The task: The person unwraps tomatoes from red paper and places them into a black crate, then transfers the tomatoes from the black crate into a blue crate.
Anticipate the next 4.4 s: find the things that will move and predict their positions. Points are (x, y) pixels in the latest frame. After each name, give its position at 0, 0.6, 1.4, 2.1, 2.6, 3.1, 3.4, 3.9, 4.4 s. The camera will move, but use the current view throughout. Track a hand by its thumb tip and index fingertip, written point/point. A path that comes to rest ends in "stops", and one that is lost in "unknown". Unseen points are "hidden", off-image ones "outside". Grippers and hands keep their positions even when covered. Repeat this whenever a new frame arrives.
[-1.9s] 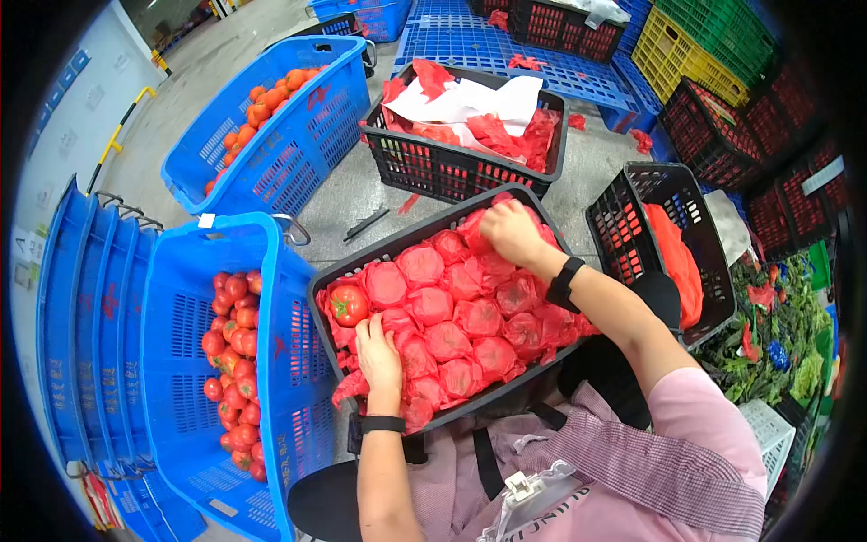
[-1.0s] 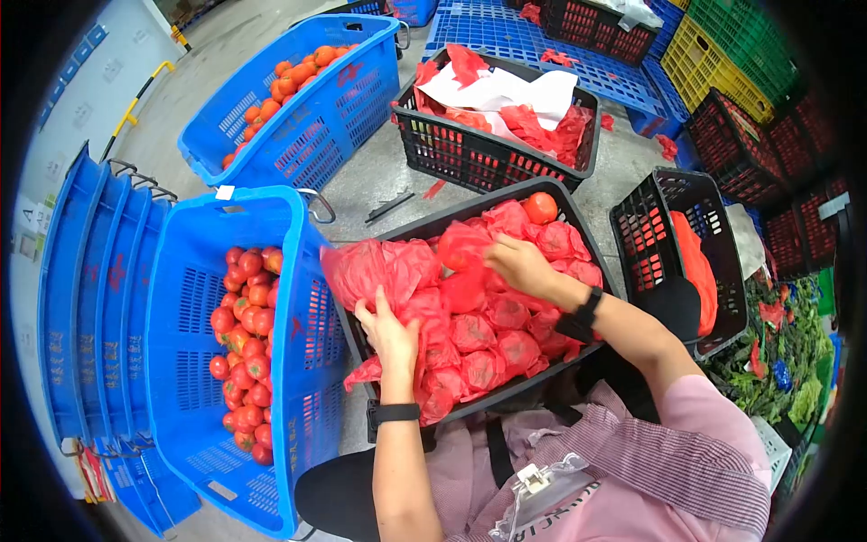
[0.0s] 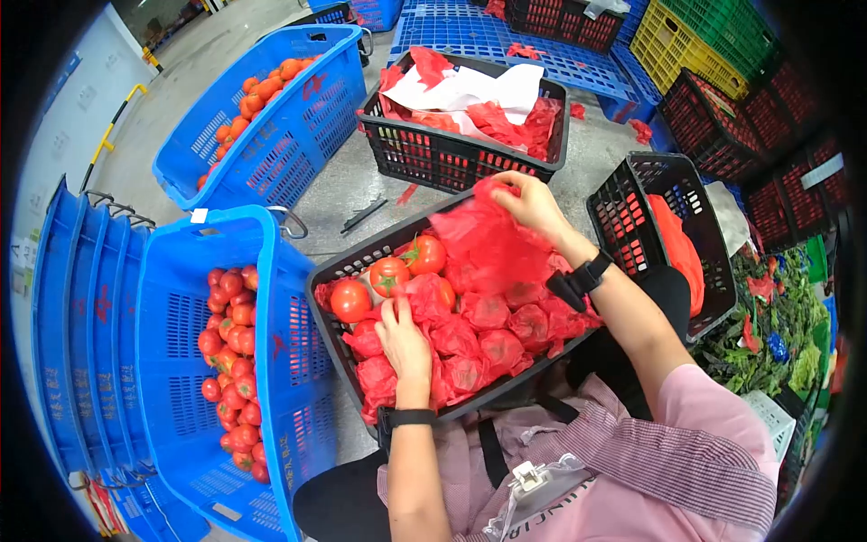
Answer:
red wrapping paper bunch: (488, 241) (488, 235) (482, 243) (541, 242) (571, 231) (536, 284) (556, 201) (547, 301) (528, 290)
left hand: (409, 322)/(400, 300) (462, 362)/(458, 342) (399, 327)/(393, 317) (481, 317)/(457, 277) (481, 364)/(483, 354) (399, 316)/(392, 302) (408, 341)/(407, 329) (486, 314)/(484, 297) (472, 270)/(471, 254)
right hand: (494, 192)/(494, 178) (460, 237)/(461, 232) (468, 287)/(470, 278) (532, 259)/(538, 219) (586, 231)/(578, 220) (496, 278)/(496, 276) (564, 193)/(551, 181) (545, 285)/(551, 286) (553, 274)/(542, 266)

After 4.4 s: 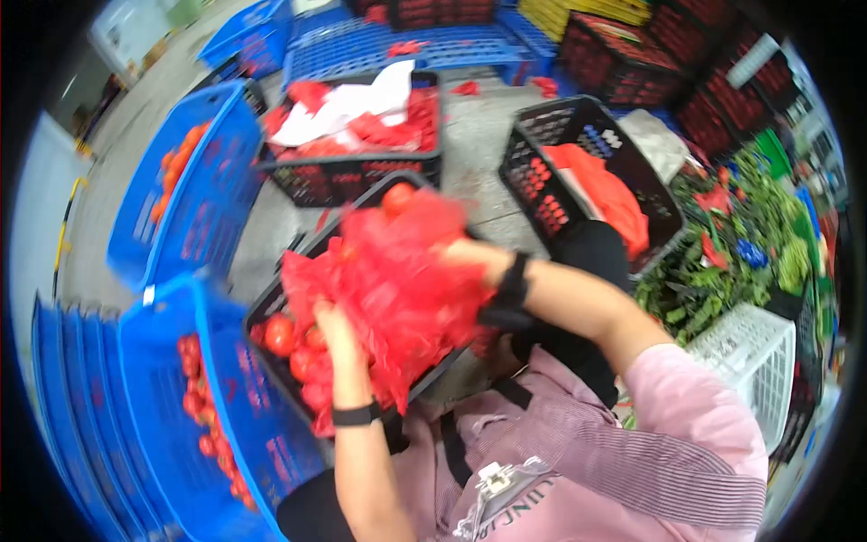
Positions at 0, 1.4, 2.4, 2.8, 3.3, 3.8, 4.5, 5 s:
red wrapping paper bunch: (400, 285) (605, 188) stops
red wrapping paper bunch: hidden (395, 315) (354, 283) (398, 296) (385, 296) (444, 233) (517, 230) (464, 233)
red wrapping paper bunch: hidden (339, 405) (331, 393) (331, 382) (335, 406) (342, 403) (350, 397) (343, 393)
left hand: (339, 282)/(339, 268) (336, 389)/(317, 371) (342, 371)/(340, 363) (307, 390)/(302, 385) (311, 392)/(287, 388) (311, 404)/(313, 408) (333, 391)/(298, 381) (317, 391)/(312, 382)
right hand: (424, 261)/(411, 258) (397, 332)/(382, 308) (328, 250)/(330, 240) (377, 353)/(369, 346) (353, 254)/(356, 253) (417, 304)/(409, 282) (482, 311)/(490, 266) (468, 211)/(462, 197)

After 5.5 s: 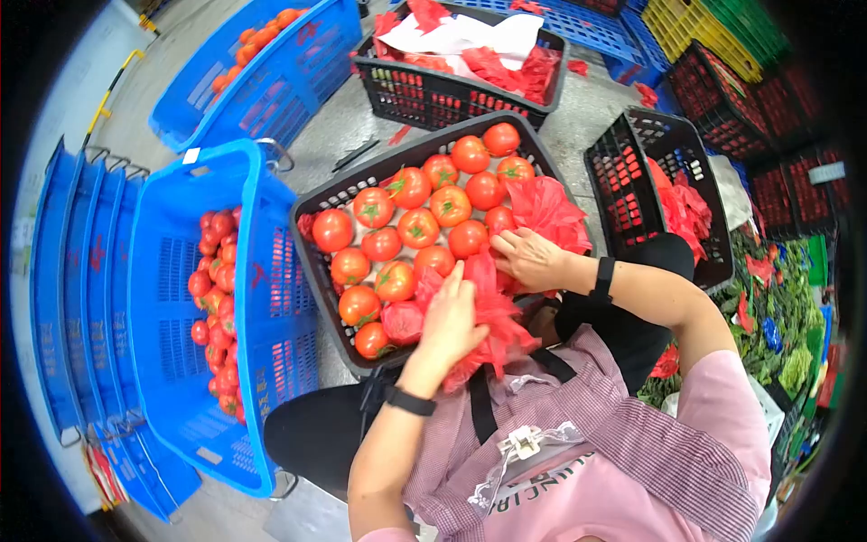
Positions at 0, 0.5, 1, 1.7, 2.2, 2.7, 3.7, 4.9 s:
red wrapping paper bunch: (545, 217) (541, 217) (526, 243) (543, 219) (482, 244) (474, 238) (506, 254) (599, 124)
red wrapping paper bunch: (481, 325) (476, 309) (426, 329) (414, 351) (420, 344) (408, 325) (412, 368) (424, 351)
left hand: (479, 322)/(470, 280) (458, 286)/(461, 277) (412, 334)/(382, 295) (414, 348)/(412, 339) (410, 331)/(406, 313) (403, 317)/(379, 280) (391, 353)/(380, 325) (411, 344)/(405, 298)
right hand: (513, 283)/(497, 263) (533, 185)/(529, 180) (475, 318)/(479, 284) (498, 223)/(504, 218) (459, 318)/(450, 312) (451, 309)/(441, 304) (490, 205)/(483, 200) (616, 99)/(604, 85)

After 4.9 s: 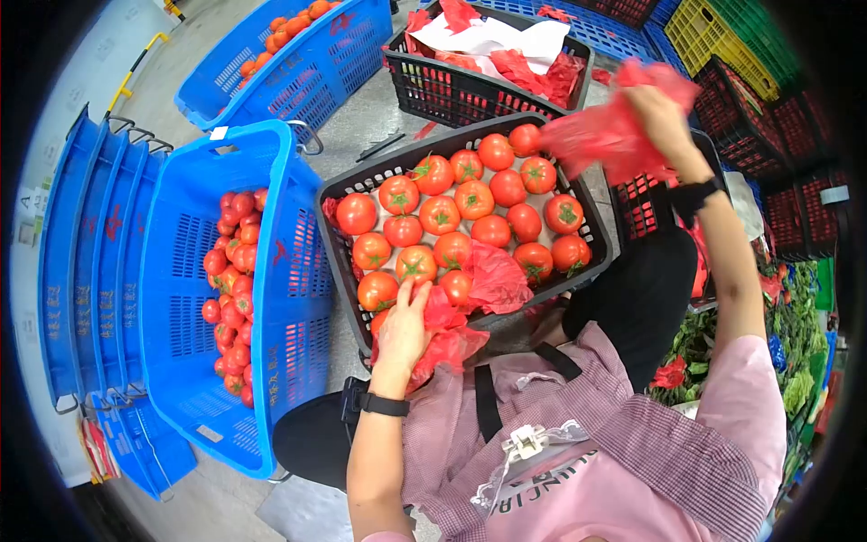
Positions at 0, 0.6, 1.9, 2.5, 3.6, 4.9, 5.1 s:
red wrapping paper bunch: (620, 129) (709, 235) stops
red wrapping paper bunch: (440, 339) (419, 324) (601, 124) hidden hidden hidden hidden
red tomato: (454, 251) (454, 251) (454, 251) (454, 251) (454, 251) (405, 233) (231, 301)
red tomato: (490, 232) (490, 232) hidden (496, 230) (213, 311) hidden hidden
red tomato: (524, 222) (524, 222) (524, 222) (524, 222) (506, 221) (504, 221) (322, 282)
red tomato: (564, 213) (564, 213) (564, 213) (564, 213) (547, 208) (460, 185) (274, 245)
left hand: (428, 331)/(425, 285) (395, 312)/(392, 305) (611, 113)/(601, 114) (500, 238)/(500, 195) (182, 311)/(199, 299) (422, 238)/(389, 226) (215, 304)/(225, 289)
right hand: (637, 106)/(627, 92) (588, 217)/(600, 222) (608, 142)/(594, 124) (668, 192)/(663, 164) (504, 244)/(529, 215) (478, 170)/(451, 200) (264, 259)/(267, 264)

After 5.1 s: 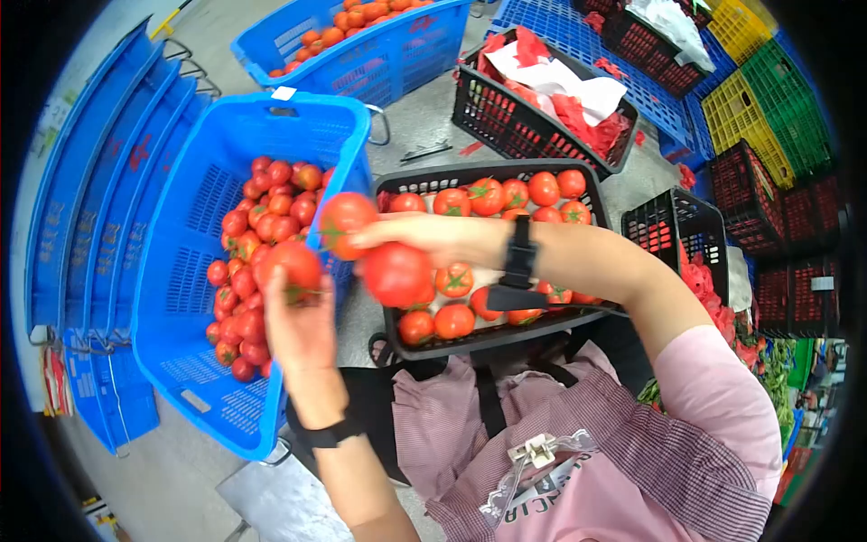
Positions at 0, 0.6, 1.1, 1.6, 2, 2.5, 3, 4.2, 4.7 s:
red tomato: (406, 206) (406, 206) (406, 206) (406, 206) (406, 206) (406, 206) (406, 206) (406, 206) (416, 220)
red tomato: (485, 234) (485, 234) (485, 234) (485, 234) (485, 234) (485, 234) hidden (486, 236) (377, 233)
red tomato: (447, 240) (447, 240) (447, 240) (447, 240) (447, 240) (447, 240) hidden (462, 253) (358, 287)
red tomato: (413, 251) (413, 251) (413, 251) (412, 251) (411, 251) (410, 251) (370, 265) hidden hidden
red tomato: (412, 291) (412, 291) (412, 291) (402, 272) (282, 250) hidden hidden hidden hidden
red tomato: (454, 279) (454, 279) (453, 276) (445, 305) (256, 290) hidden hidden hidden hidden
red tomato: (454, 321) (454, 321) (460, 316) (213, 342) hidden hidden hidden hidden hidden
red tomato: (486, 302) (486, 302) hidden hidden hidden hidden hidden (513, 267) (424, 259)
left hand: (276, 271)/(283, 256) (446, 324)/(413, 285) (475, 329)/(449, 305) (196, 358)/(209, 335) (334, 329)/(298, 318) (439, 331)/(406, 306) (434, 320)/(426, 311) (478, 266)/(452, 233) (357, 279)/(346, 249)
right hand: (354, 238)/(342, 243) (440, 286)/(443, 253) (454, 297)/(465, 247) (403, 275)/(397, 283) (267, 253)/(287, 242) (429, 294)/(408, 272) (364, 240)/(357, 262) (497, 248)/(504, 221) (394, 230)/(374, 224)

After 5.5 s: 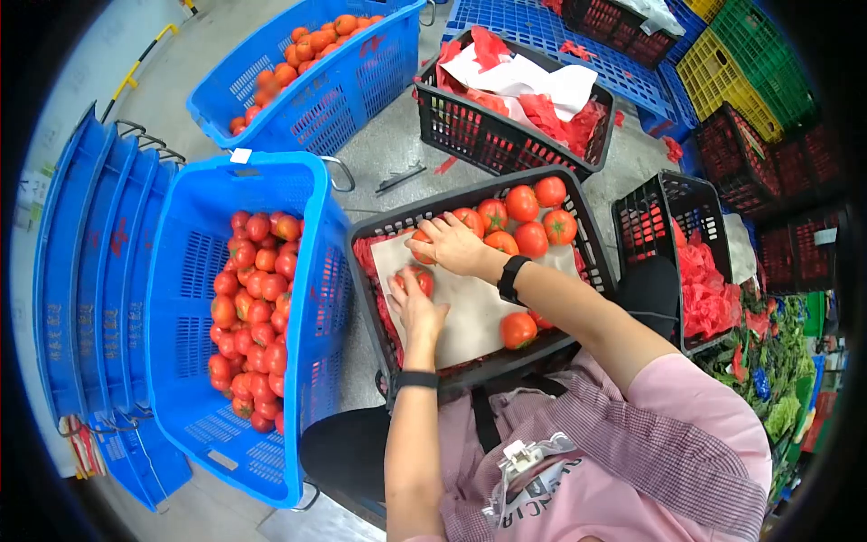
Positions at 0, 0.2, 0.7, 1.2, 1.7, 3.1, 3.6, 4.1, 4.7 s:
red tomato: (413, 282) (409, 286) (243, 378) hidden hidden hidden hidden hidden hidden
red tomato: (424, 245) (427, 257) (228, 333) hidden hidden hidden hidden hidden hidden
red tomato: (466, 222) (466, 222) (466, 222) (466, 230) (424, 264) hidden hidden hidden hidden
red tomato: (559, 226) (559, 226) (559, 226) (559, 226) (559, 226) (559, 226) (559, 226) (559, 226) (551, 244)
orange-red tomato: (500, 245) (500, 245) (500, 245) (497, 250) (467, 251) hidden hidden hidden hidden
red tomato: (518, 329) (518, 329) (518, 329) (518, 329) (518, 329) (519, 315) (337, 374) hidden hidden
red tomato: (547, 312) (547, 312) (547, 312) hidden hidden (558, 308) (395, 346) hidden hidden
red tomato: (583, 301) (583, 301) (583, 301) (583, 301) (583, 301) (527, 285) (340, 314) hidden hidden
left hand: (437, 299)/(400, 267) (435, 282)/(412, 274) (231, 387)/(242, 359) (479, 238)/(439, 227) (399, 262)/(425, 254) (528, 296)/(513, 281) (313, 368)/(314, 326) (307, 316)/(287, 300) (507, 224)/(509, 228)
right hand: (430, 258)/(408, 234) (425, 278)/(426, 233) (232, 350)/(233, 328) (498, 269)/(506, 232) (471, 257)/(475, 235) (554, 303)/(531, 277) (362, 319)/(336, 309) (432, 284)/(431, 246) (554, 250)/(543, 227)

